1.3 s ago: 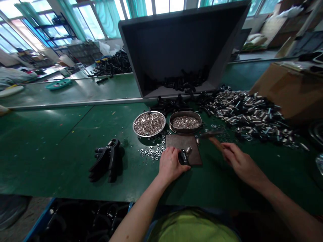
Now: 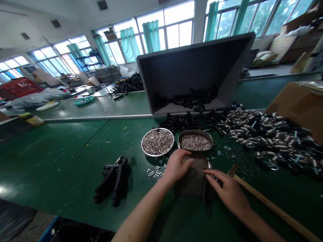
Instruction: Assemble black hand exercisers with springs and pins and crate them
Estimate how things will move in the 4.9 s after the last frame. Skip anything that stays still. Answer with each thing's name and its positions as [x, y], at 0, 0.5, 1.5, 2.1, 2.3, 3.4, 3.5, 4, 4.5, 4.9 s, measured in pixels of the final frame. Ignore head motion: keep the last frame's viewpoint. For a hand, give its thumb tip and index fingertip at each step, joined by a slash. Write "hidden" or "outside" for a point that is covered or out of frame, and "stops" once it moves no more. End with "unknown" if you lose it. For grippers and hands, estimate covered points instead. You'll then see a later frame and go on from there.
black exerciser handle with spring: [206, 185] [202, 186] [204, 195] [196, 202] [196, 209] [192, 199] stops
black hooked exerciser handle: hidden hidden [185, 184] [181, 191] [181, 196] [178, 194] stops
left hand: [193, 160]/[192, 155] [181, 127]/[178, 124] [210, 202]/[197, 184] [200, 212]/[182, 171] [199, 217]/[182, 173] [161, 148]/[160, 148] [161, 147]/[160, 148] [162, 147]/[162, 146] [182, 180]/[182, 182] [184, 185]/[187, 185]
right hand: [206, 176]/[201, 174] [204, 177]/[198, 176] [205, 184]/[201, 187] [198, 185]/[194, 190] [187, 188]/[186, 194] [164, 145]/[165, 146] [161, 145]/[163, 143] [179, 149]/[176, 147] [183, 165]/[184, 168] [192, 172]/[190, 167]

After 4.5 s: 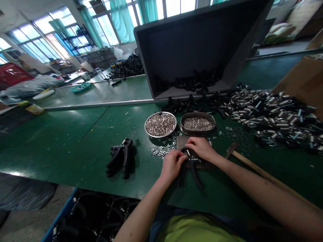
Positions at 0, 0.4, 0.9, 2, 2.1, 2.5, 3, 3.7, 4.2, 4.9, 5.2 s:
wooden-handled hammer: [262, 173] [262, 173] [244, 162] [257, 180] [266, 180] hidden hidden hidden hidden hidden [268, 175]
black exerciser handle with spring: [194, 171] [195, 172] [194, 171] [192, 167] [188, 162] [182, 161] stops
black hooked exerciser handle: [181, 167] [182, 167] [183, 166] [180, 161] [186, 163] [197, 164] stops
left hand: [185, 156]/[185, 158] [187, 160]/[189, 161] [184, 166]/[189, 157] [183, 163]/[185, 157] [187, 161]/[187, 156] [200, 173]/[195, 161] [187, 125]/[186, 126] [188, 121]/[188, 120] [184, 128]/[182, 125] [195, 156]/[193, 151] [196, 156]/[195, 150]
right hand: [186, 144]/[187, 147] [195, 149]/[192, 146] [231, 154]/[226, 150] [232, 168]/[225, 157] [240, 165]/[235, 157] [198, 125]/[198, 125] [198, 121]/[197, 121] [198, 144]/[196, 144] [195, 145]/[194, 146] [213, 149]/[210, 147] [223, 150]/[219, 151]

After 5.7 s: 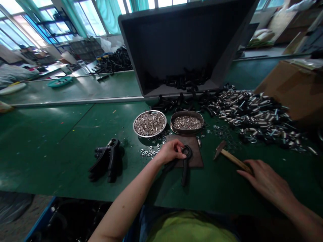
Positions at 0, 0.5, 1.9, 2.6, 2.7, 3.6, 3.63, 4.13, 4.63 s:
wooden-handled hammer: [245, 167] [224, 157] [237, 168] stops
black exerciser handle with spring: [172, 163] [173, 163] [177, 156] stops
thin metal punch: hidden hidden hidden [199, 135] [199, 138] [192, 124] [190, 123] hidden hidden
left hand: [186, 158]/[183, 149] [186, 155]/[182, 154] [179, 161]/[178, 163] [178, 161]/[177, 164] [178, 162]/[177, 163] [179, 159]/[178, 160] [180, 158]/[178, 159] [185, 154]/[181, 154] [182, 159]/[176, 150]
right hand: [239, 168]/[242, 164] [218, 152]/[213, 150] [198, 130]/[195, 130] [193, 133]/[194, 134] [193, 139]/[195, 140] [188, 125]/[188, 125] [187, 124]/[186, 124] [208, 140]/[205, 137] [232, 165]/[229, 161]

